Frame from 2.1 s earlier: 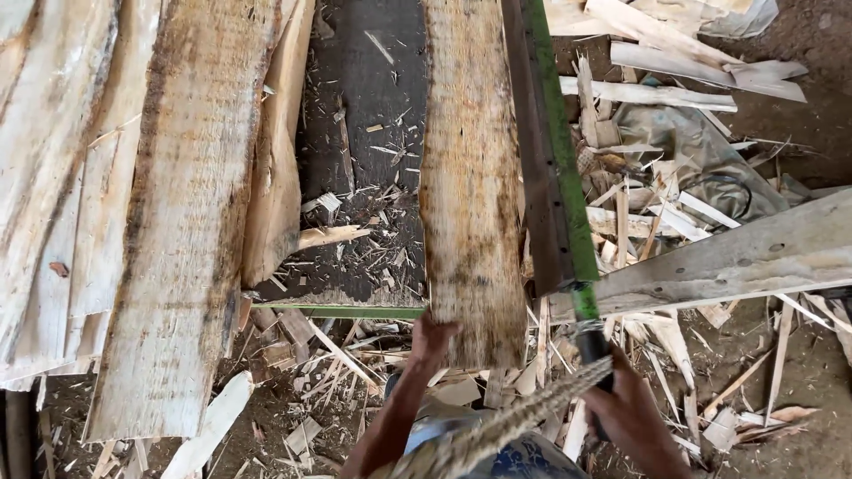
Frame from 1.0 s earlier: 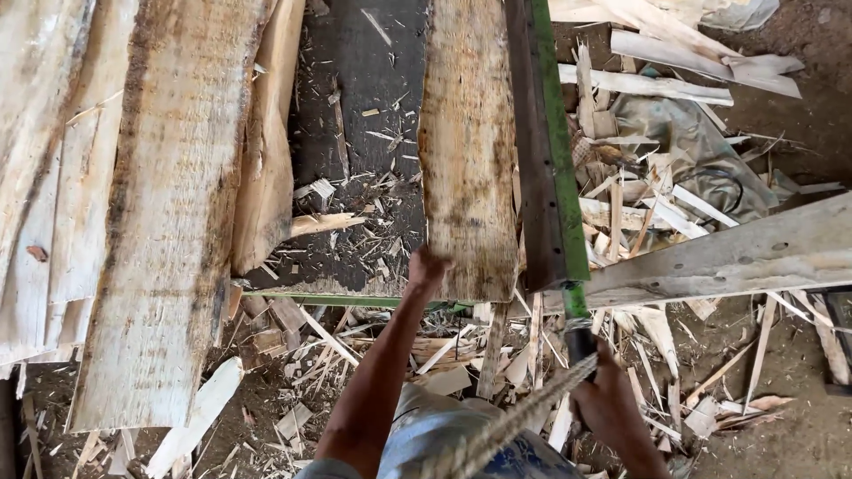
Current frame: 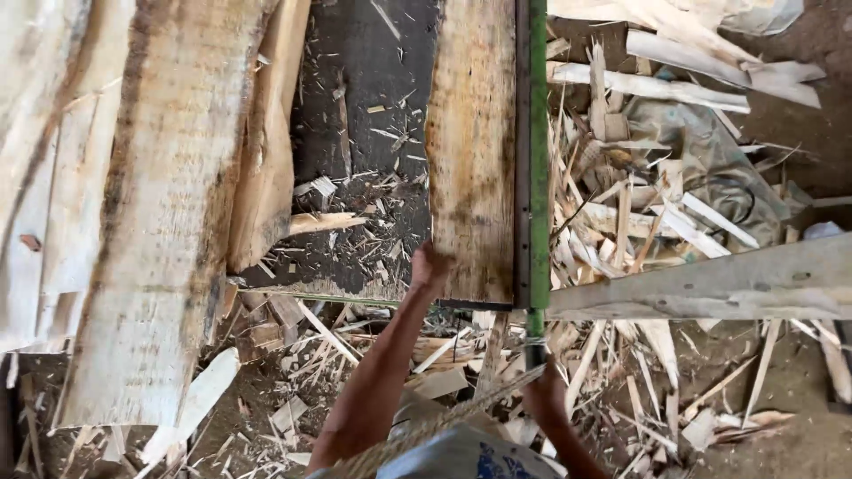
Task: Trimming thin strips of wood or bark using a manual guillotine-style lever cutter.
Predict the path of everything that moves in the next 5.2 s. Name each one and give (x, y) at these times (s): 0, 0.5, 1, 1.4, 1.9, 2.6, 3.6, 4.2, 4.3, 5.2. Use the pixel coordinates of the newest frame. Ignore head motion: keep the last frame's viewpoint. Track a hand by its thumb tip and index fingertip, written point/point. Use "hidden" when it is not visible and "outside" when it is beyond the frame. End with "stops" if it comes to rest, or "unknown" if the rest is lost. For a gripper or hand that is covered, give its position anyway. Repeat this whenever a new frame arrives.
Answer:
thin tan wood veneer strip: (474, 100) (458, 114) (467, 131) (462, 125) (476, 70) (491, 139) (492, 139) (486, 133) (483, 127) (485, 114)
green cutter lever blade with black handle: (532, 160) (566, 191) (606, 207) (630, 196) (674, 202) (656, 197) (605, 209) (564, 202) (558, 191) (562, 174)
left hand: (454, 253)/(440, 230) (433, 281)/(429, 266) (501, 310)/(464, 268) (492, 287)/(468, 249) (457, 236)/(451, 234) (444, 300)/(433, 271) (453, 345)/(437, 296) (456, 309)/(439, 262) (452, 309)/(438, 264) (453, 260)/(436, 220)
right hand: (522, 371)/(542, 348) (554, 397)/(571, 362) (577, 402)/(592, 375) (566, 390)/(582, 368) (574, 395)/(587, 365) (574, 392)/(582, 374) (583, 408)/(595, 374) (559, 400)/(573, 363) (555, 392)/(567, 359) (563, 375)/(578, 355)

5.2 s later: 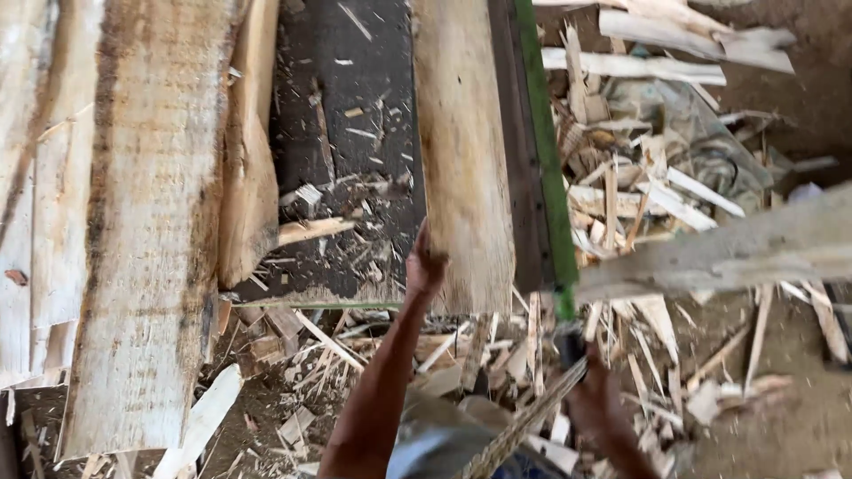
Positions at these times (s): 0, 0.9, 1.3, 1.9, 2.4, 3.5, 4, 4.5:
thin tan wood veneer strip: (461, 106) (458, 128) (460, 144) (453, 133) (437, 132) (320, 176) (309, 231) (275, 235)
green cutter lever blade with black handle: (532, 153) (589, 201) (559, 183) stops
left hand: (441, 255)/(420, 216) (433, 291)/(419, 250) (436, 323)/(406, 288) (494, 292)/(466, 254) (489, 288)/(458, 251) (222, 376)/(231, 366) unknown
right hand: (556, 360)/(570, 339) (562, 382)/(571, 349) (534, 343)/(528, 333) (494, 319)/(492, 331) (501, 365)/(506, 354) (397, 313)/(385, 294) (333, 297)/(340, 295) (286, 368)/(290, 356)

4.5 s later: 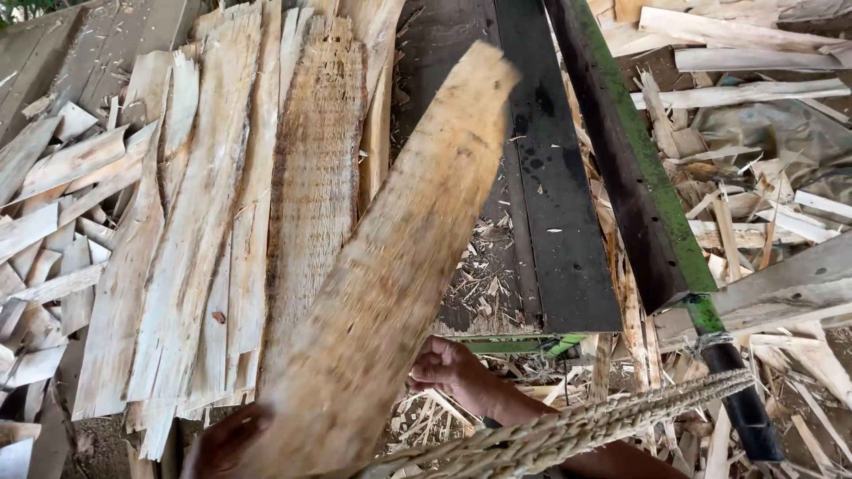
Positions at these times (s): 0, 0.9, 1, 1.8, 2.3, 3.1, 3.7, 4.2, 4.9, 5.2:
thin tan wood veneer strip: (386, 273) (386, 302) (386, 300) (353, 262) (378, 238) (373, 248) (375, 232) (377, 229) (385, 199) (391, 195)
green cutter lever blade with black handle: (632, 166) (632, 166) (632, 166) (651, 170) (629, 178) (627, 182) (636, 169) (631, 170) (628, 150) (634, 145)
left hand: (188, 445)/(211, 435) (381, 344)/(395, 337) (379, 337)/(394, 329) (373, 277)/(370, 276) (387, 252)/(386, 254) (392, 258)/(393, 256) (422, 249)/(422, 257) (504, 265)/(488, 268) (487, 217)/(475, 222) (489, 210)/(477, 214)
right hand: (416, 368)/(416, 361) (520, 359)/(512, 362) (551, 360)/(539, 359) (708, 386)/(700, 337) (689, 391)/(687, 356) (687, 392)/(692, 367) (698, 380)/(707, 350) (690, 387)/(700, 353) (707, 379)/(705, 352) (702, 375)/(702, 356)

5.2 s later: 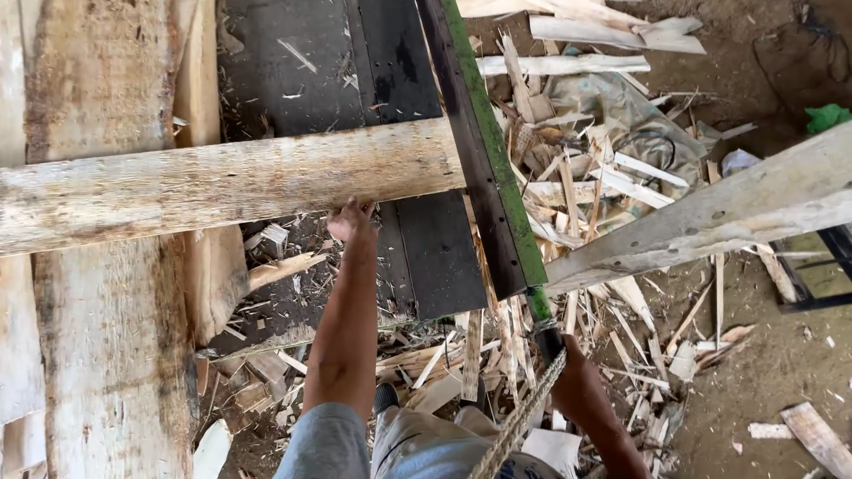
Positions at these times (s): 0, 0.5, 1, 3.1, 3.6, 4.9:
thin tan wood veneer strip: (220, 184) (217, 177) (209, 185) (222, 259) (412, 160) (411, 111)
left hand: (352, 196)/(340, 199) (350, 191)/(332, 200) (481, 266)/(499, 267) (298, 288)/(300, 287) (404, 291)/(366, 267) (417, 264)/(405, 252)
right hand: (550, 362)/(551, 343) (546, 369)/(547, 338) (542, 365)/(546, 336) (490, 447)/(470, 421) (435, 365)/(425, 354) (552, 368)/(558, 320)

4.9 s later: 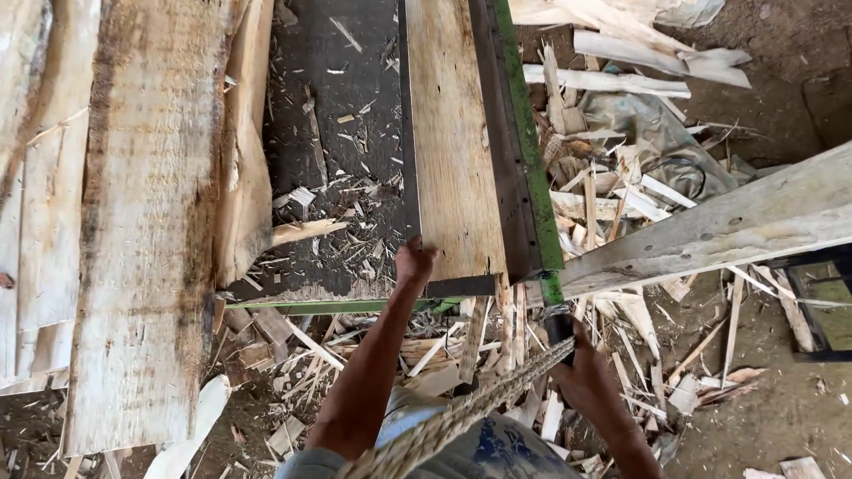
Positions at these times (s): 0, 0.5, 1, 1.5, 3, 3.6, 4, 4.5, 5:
thin tan wood veneer strip: (450, 100) (457, 110) (450, 136) (419, 164) (227, 281) outside outside outside outside
green cutter lever blade with black handle: (519, 140) (511, 150) (540, 145) (512, 160) (492, 148) stops
left hand: (434, 250)/(424, 237) (438, 249)/(435, 240) (416, 304)/(414, 288) (404, 290)/(393, 290) (274, 341)/(266, 333) outside outside (45, 452)/(49, 436) (52, 348)/outside
right hand: (552, 362)/(565, 318) (523, 360)/(537, 334) (546, 367)/(558, 338) (559, 366)/(573, 337) (417, 389)/(415, 363) (260, 430)/(249, 403) outside (116, 474)/(119, 457) (179, 386)/(188, 355)

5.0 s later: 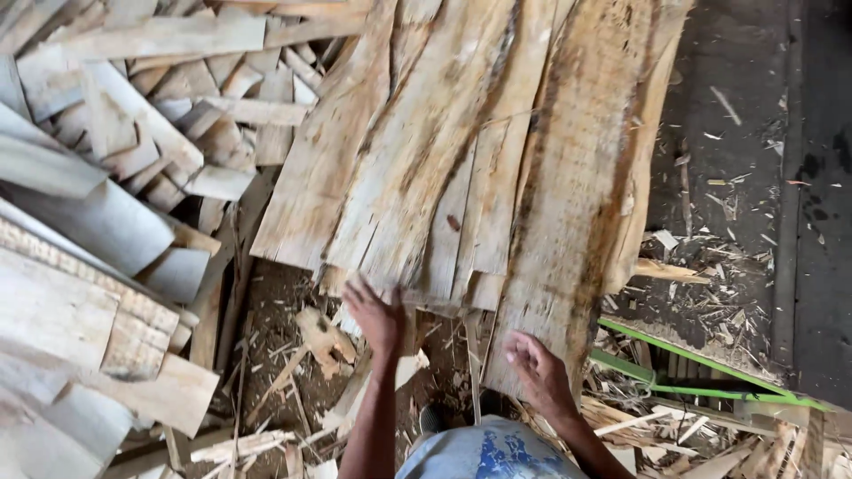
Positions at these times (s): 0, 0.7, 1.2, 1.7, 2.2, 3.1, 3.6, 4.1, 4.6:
pale bark-edged veneer sheet with split end: (429, 120) (432, 108) (449, 109) (462, 108) (487, 149) (594, 191) (775, 269) (753, 255) (808, 268)
left hand: (397, 284)/(355, 273) (344, 262)/(334, 260) (394, 270)/(379, 262) (406, 278)/(394, 266) (398, 279)/(401, 276) (572, 363)/(557, 342) (693, 416)/(684, 396) (640, 393)/(641, 391) (726, 441)/(661, 400)
right hand: (512, 355)/(515, 331) (503, 334)/(506, 309) (487, 283)/(498, 267) (454, 247)/(487, 240) (516, 316)/(549, 285) (649, 377)/(666, 345) (753, 426)/(776, 420) outside outside

